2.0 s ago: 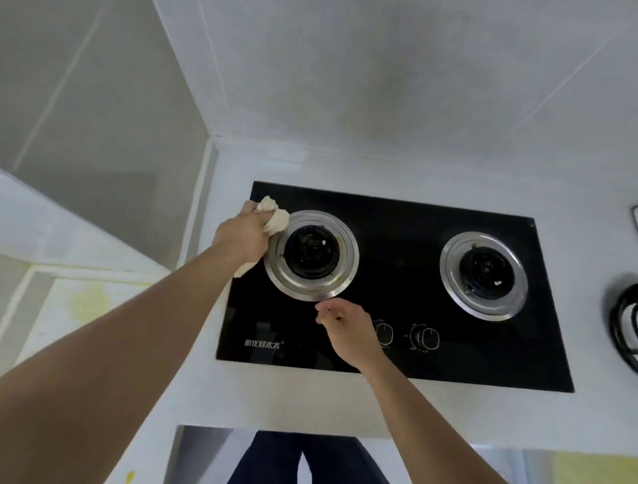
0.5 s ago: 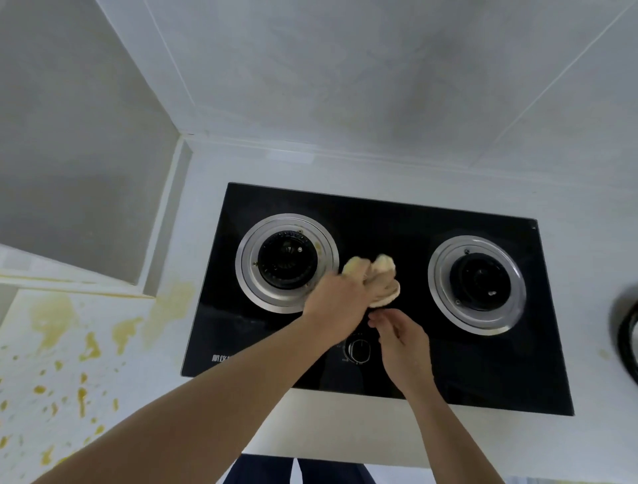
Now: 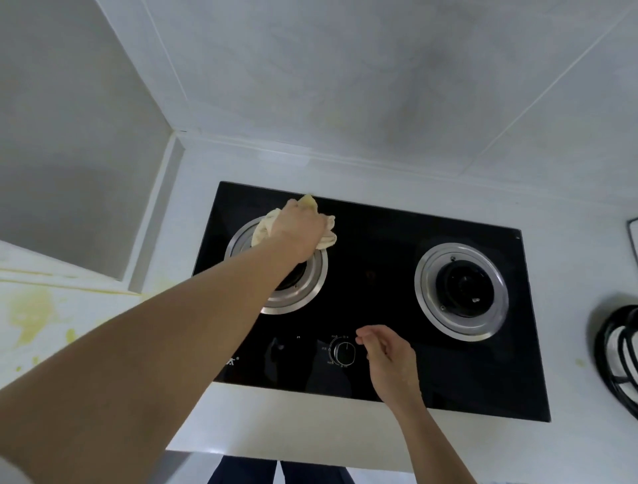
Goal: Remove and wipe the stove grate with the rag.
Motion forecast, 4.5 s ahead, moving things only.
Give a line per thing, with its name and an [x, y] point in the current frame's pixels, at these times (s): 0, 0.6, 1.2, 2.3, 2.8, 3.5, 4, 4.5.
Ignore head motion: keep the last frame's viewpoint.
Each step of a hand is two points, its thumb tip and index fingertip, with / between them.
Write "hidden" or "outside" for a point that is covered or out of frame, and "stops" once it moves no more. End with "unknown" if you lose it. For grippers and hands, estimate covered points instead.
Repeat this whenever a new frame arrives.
pale yellow rag: [301, 224] [296, 299] [227, 273] [273, 195] [271, 187] [343, 281] [236, 320] [243, 332]
left hand: [305, 240]/[315, 224] [308, 317]/[313, 292] [220, 294]/[220, 269] [263, 207]/[285, 182] [270, 199]/[269, 175] [359, 304]/[367, 286] [247, 353]/[260, 323] [246, 362]/[245, 343]
right hand: [366, 333]/[357, 333] [362, 312]/[352, 314] [321, 300]/[347, 274] [325, 299]/[346, 274] [322, 301]/[344, 271] [373, 290]/[357, 301] [232, 333]/[249, 310] [225, 370]/[251, 333]

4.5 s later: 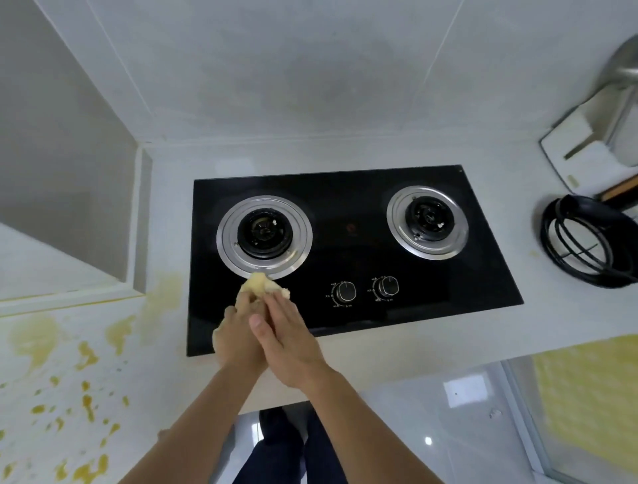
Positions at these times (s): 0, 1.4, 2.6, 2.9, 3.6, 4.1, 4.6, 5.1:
pale yellow rag: [261, 291] [338, 316] [247, 179] [364, 207] [328, 273] [247, 357] [276, 351] [238, 351]
left hand: [269, 321]/[264, 307] [339, 355]/[346, 322] [247, 185]/[234, 175] [353, 216]/[355, 196] [318, 297]/[328, 271] [209, 396]/[248, 363] [261, 373]/[280, 358] [481, 270]/[486, 267]
right hand: [256, 315]/[268, 289] [364, 353]/[358, 315] [367, 249]/[350, 248] [398, 259]/[386, 256] [391, 276]/[378, 276] [369, 293]/[359, 296] [426, 294]/[414, 297] [569, 273]/[555, 275]

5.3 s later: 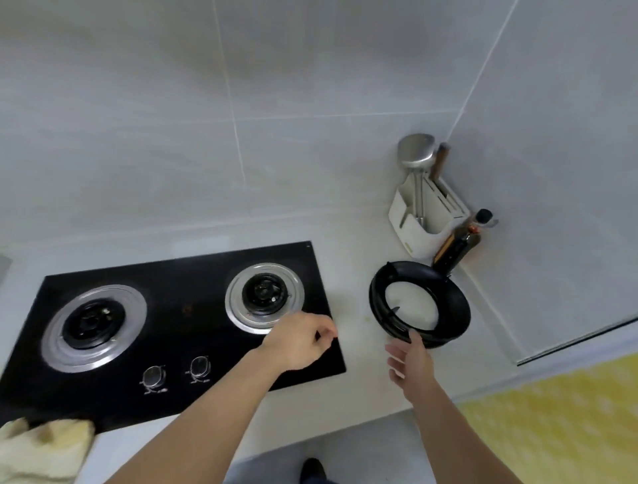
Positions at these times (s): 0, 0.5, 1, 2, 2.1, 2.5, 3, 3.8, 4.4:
black round stove grate: [421, 302] [428, 301] [412, 291] [275, 287] [273, 287] stops
black round stove grate: [416, 309] [416, 309] [416, 309] [416, 309] [416, 309] [416, 309] [416, 309] [390, 284] [178, 298]
left hand: [329, 335]/[335, 336] [368, 352]/[373, 354] [303, 336]/[309, 335] [239, 331]/[228, 308] [237, 332]/[225, 309] [238, 332]/[231, 312] [280, 326]/[288, 325] [320, 296]/[321, 298] [117, 345]/[115, 345]
right hand: [408, 331]/[389, 343] [425, 336]/[421, 338] [406, 327]/[395, 335] [286, 319]/[285, 325] [283, 321]/[281, 327] [281, 323]/[278, 337] [386, 322]/[377, 330] [381, 324]/[379, 327] [186, 336]/[184, 343]

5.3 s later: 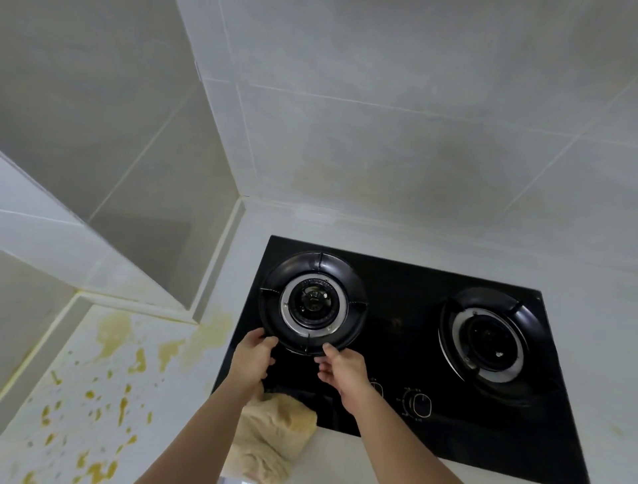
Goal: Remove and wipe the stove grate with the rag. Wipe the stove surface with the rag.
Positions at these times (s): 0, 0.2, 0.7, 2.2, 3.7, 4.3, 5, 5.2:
pale yellow rag: [269, 434] [269, 434] [265, 441] outside outside outside [623, 433] outside
left hand: [273, 336]/[266, 328] [261, 364]/[259, 353] [265, 387]/[262, 377] outside outside outside [622, 456]/[608, 422] outside
right hand: [325, 346]/[321, 358] [288, 380]/[303, 382] [269, 448]/[283, 407] outside/[637, 452] outside outside outside outside

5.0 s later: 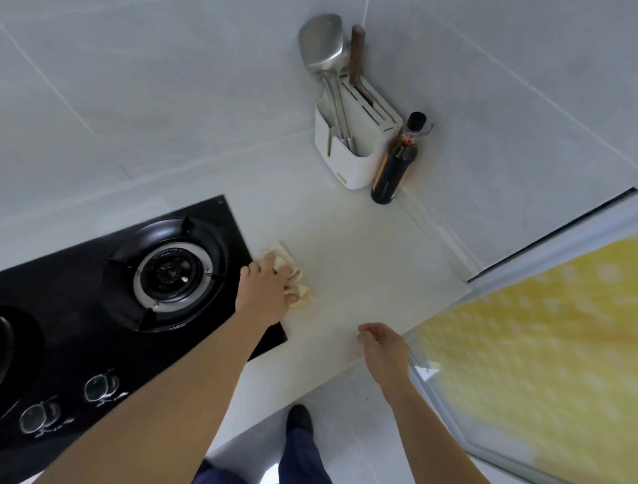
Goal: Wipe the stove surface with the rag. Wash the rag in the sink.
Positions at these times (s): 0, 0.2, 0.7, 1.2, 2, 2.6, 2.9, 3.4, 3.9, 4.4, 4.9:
pale yellow rag: [284, 275] [310, 333] [206, 433] outside hidden hidden hidden hidden hidden hidden hidden
left hand: [294, 292]/[285, 272] [314, 358]/[311, 331] [219, 449]/[215, 407] unknown
right hand: [363, 335]/[357, 329] [345, 339]/[337, 333] [249, 358]/[238, 354] outside unknown

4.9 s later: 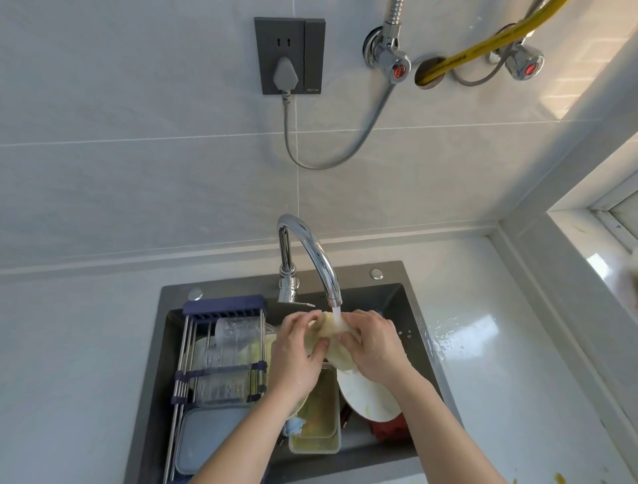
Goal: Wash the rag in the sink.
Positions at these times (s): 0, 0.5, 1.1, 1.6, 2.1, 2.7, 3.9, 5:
pale yellow rag: [332, 341] [341, 346] [343, 340] [328, 344] [332, 353] [350, 338] stops
left hand: [325, 337]/[320, 314] [335, 316]/[335, 317] [329, 315]/[339, 306] [304, 302]/[321, 307] [306, 324]/[324, 327] [340, 298]/[344, 314] [311, 284]/[326, 297] [343, 318]/[356, 318]
right hand: [340, 330]/[332, 323] [341, 321]/[342, 319] [358, 310]/[348, 307] [328, 309]/[337, 321] [344, 306]/[345, 332] [351, 348]/[351, 327] [342, 348]/[354, 345] [369, 316]/[362, 323]

